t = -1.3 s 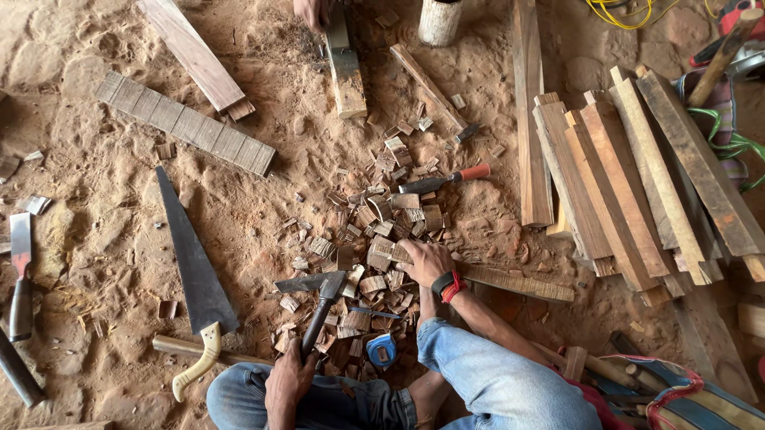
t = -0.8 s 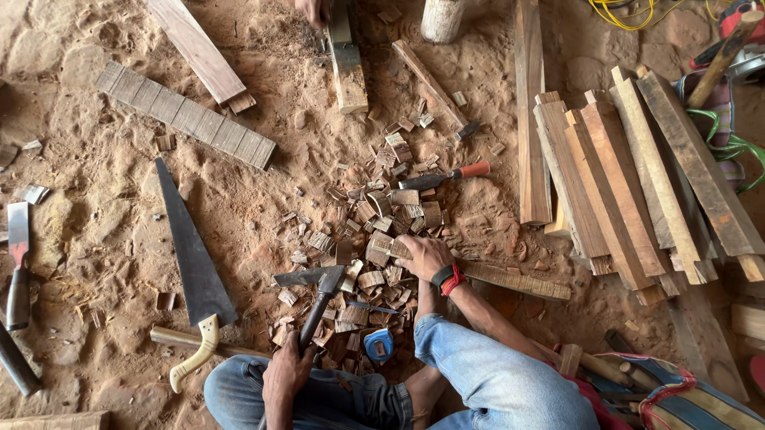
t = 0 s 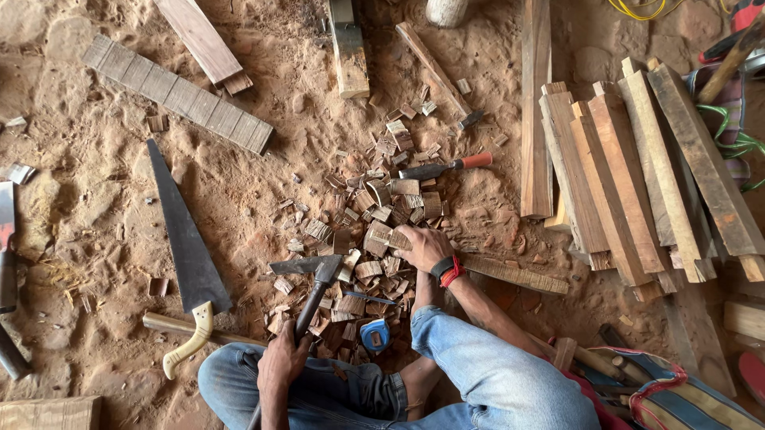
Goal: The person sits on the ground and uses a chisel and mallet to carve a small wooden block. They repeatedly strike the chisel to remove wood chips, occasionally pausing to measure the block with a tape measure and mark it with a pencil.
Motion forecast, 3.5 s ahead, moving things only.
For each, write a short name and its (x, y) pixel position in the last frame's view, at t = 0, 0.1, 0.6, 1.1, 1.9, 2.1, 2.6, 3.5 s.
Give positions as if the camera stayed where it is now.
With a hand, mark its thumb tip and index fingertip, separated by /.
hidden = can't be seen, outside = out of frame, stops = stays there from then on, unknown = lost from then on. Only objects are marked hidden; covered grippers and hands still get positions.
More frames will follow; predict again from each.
right hand: (396, 251)/(401, 226) (396, 251)/(400, 226) (397, 251)/(401, 227) (397, 252)/(401, 228) (398, 251)/(402, 227) (399, 252)/(403, 229) (402, 254)/(407, 233) (414, 250)/(414, 225)

